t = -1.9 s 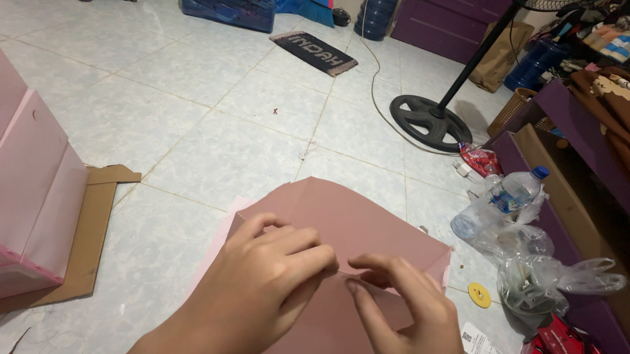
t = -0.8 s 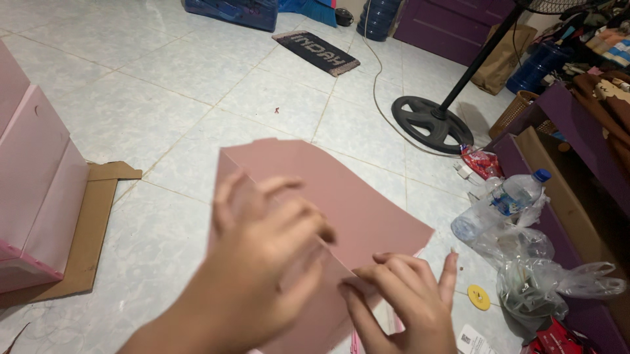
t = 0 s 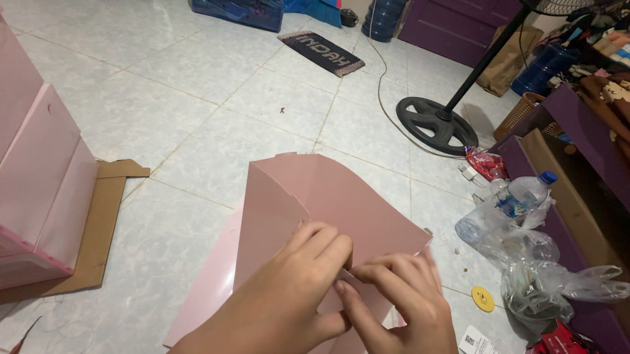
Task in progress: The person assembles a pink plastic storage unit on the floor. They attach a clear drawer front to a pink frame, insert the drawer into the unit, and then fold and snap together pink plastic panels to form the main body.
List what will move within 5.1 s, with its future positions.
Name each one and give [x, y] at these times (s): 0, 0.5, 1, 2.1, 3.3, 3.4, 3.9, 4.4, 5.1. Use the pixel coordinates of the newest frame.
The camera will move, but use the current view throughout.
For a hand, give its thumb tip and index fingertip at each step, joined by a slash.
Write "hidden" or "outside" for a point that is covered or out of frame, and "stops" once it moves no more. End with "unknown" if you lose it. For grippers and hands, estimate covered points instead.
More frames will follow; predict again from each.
pink plastic folding box body: [325, 236] [325, 236] [331, 235] [338, 240] [315, 243] [306, 251] [333, 233] [384, 171] [352, 200]
left hand: [341, 313]/[340, 278] [336, 297]/[343, 266] [323, 283]/[334, 267] [334, 275]/[340, 261] [275, 212]/[290, 206] [282, 228]/[306, 217] [291, 208]/[273, 133] [223, 135]/[219, 140] [271, 170]/[229, 133]
right hand: [347, 292]/[356, 276] [371, 278]/[392, 249] [387, 289]/[387, 273] [369, 286]/[370, 278] [446, 276]/[507, 234] [401, 275]/[427, 230] [424, 265]/[425, 250] [493, 265]/[475, 253] [447, 266]/[439, 257]

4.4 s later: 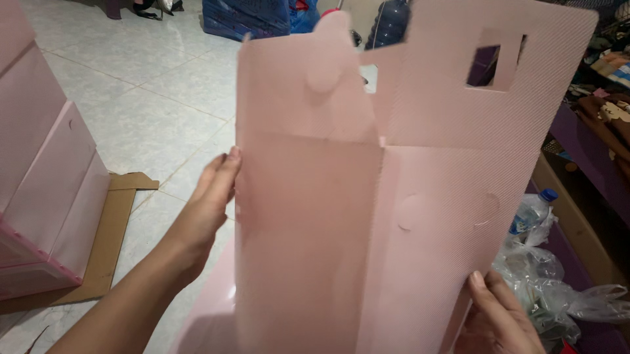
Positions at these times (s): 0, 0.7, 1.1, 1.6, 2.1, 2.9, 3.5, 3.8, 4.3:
pink plastic folding box body: [379, 187] [350, 213] [342, 208] [348, 193] [354, 207] [348, 263] [329, 281] stops
left hand: [237, 153]/[230, 157] [278, 184]/[240, 152] [265, 167]/[227, 151] [289, 182]/[237, 151] [291, 186]/[252, 164] [307, 242]/[301, 216] [305, 255]/[304, 210] [314, 237]/[288, 207] [302, 242]/[285, 205]
right hand: [483, 275]/[467, 265] [439, 276]/[432, 268] [431, 267]/[450, 252] [374, 317]/[459, 239] [365, 314]/[474, 241] [401, 304]/[419, 277] [385, 315]/[406, 275] [384, 310]/[393, 278] [392, 278]/[391, 270]

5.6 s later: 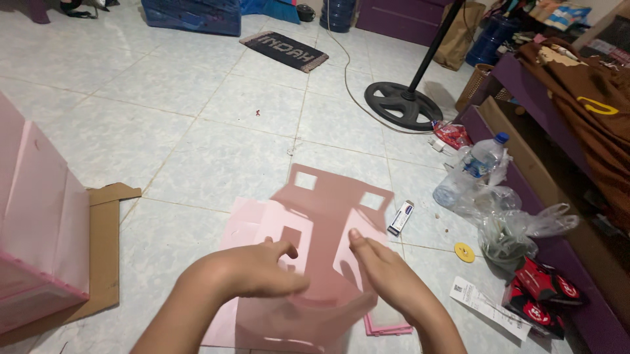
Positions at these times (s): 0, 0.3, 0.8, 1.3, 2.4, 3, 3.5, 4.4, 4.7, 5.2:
pink plastic folding box body: [317, 258] [311, 260] [296, 262] [309, 240] [308, 281] [306, 285] [311, 294] [316, 298] [316, 306] [311, 303]
left hand: [298, 292]/[288, 253] [302, 303]/[288, 256] [264, 288]/[265, 256] [292, 269]/[282, 245] [268, 282]/[266, 232] [259, 280]/[267, 230] [276, 281]/[277, 243] [285, 313]/[279, 265] [280, 321]/[271, 282] [283, 319]/[274, 277]
right hand: [355, 238]/[354, 251] [336, 265]/[344, 250] [330, 280]/[327, 262] [338, 245]/[354, 223] [357, 295]/[358, 291] [387, 321]/[382, 295] [363, 303]/[381, 268] [366, 298]/[371, 259] [363, 312]/[362, 270] [364, 309]/[375, 278]

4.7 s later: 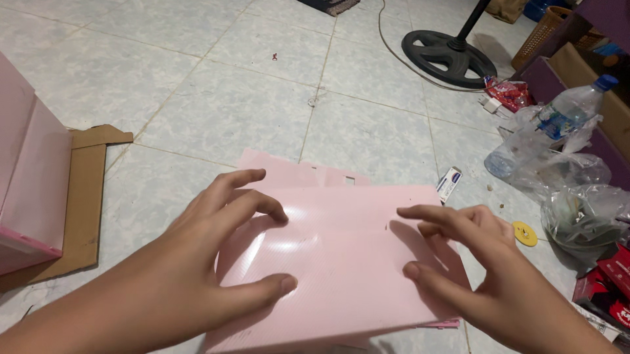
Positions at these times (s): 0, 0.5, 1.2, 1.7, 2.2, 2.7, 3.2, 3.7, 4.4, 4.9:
pink plastic folding box body: [340, 265] [332, 262] [346, 268] [306, 282] [310, 272] [309, 275] [306, 278] [297, 279] [295, 282] [294, 287]
left hand: [283, 285]/[271, 228] [288, 283]/[275, 219] [296, 292]/[303, 197] [375, 294]/[369, 261] [421, 303]/[393, 267] [387, 291]/[385, 262] [380, 304]/[380, 252] [366, 299]/[365, 254] [392, 301]/[380, 278] [383, 303]/[371, 282]
right hand: [412, 279]/[409, 219] [411, 274]/[427, 232] [424, 282]/[443, 239] [412, 293]/[421, 263] [411, 301]/[399, 250] [410, 315]/[399, 285] [400, 314]/[389, 273] [416, 321]/[395, 292] [413, 330]/[407, 261] [405, 336]/[391, 290]

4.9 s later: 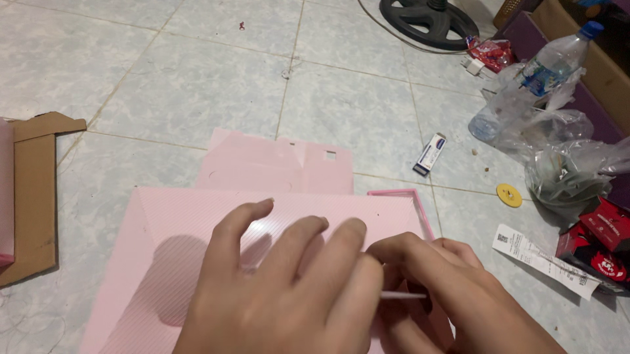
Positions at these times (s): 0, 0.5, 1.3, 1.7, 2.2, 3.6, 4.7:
pink plastic folding box body: [266, 280] [269, 281] [277, 286] [268, 291] [262, 293] [262, 328] [292, 298]
left hand: [361, 292]/[346, 270] [357, 300]/[339, 255] [365, 317]/[361, 268] [354, 316]/[338, 300] [350, 310]/[303, 298] [319, 326]/[317, 253] outside/[171, 308]
right hand: [390, 319]/[374, 273] [387, 307]/[361, 267] [413, 307]/[387, 228] [379, 317]/[378, 269] [378, 305]/[387, 288] [384, 322]/[379, 293] [403, 310]/[384, 272]

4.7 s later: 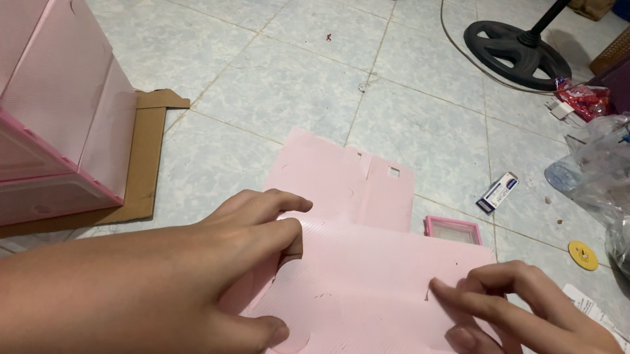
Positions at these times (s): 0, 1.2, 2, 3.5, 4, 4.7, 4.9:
pink plastic folding box body: [364, 295] [365, 294] [425, 295] [438, 293] [442, 295] [439, 295] [430, 296]
left hand: [272, 338]/[274, 269] outside/[290, 262] outside/[338, 294] [355, 258]/[373, 230] [339, 248]/[372, 231] [380, 299]/[386, 216] [364, 301]/[371, 219]
right hand: [464, 343]/[449, 299] [439, 311]/[436, 296] [373, 332]/[399, 273] [395, 292]/[385, 257] [399, 297]/[388, 262] [423, 293]/[430, 235] [439, 318]/[456, 238]

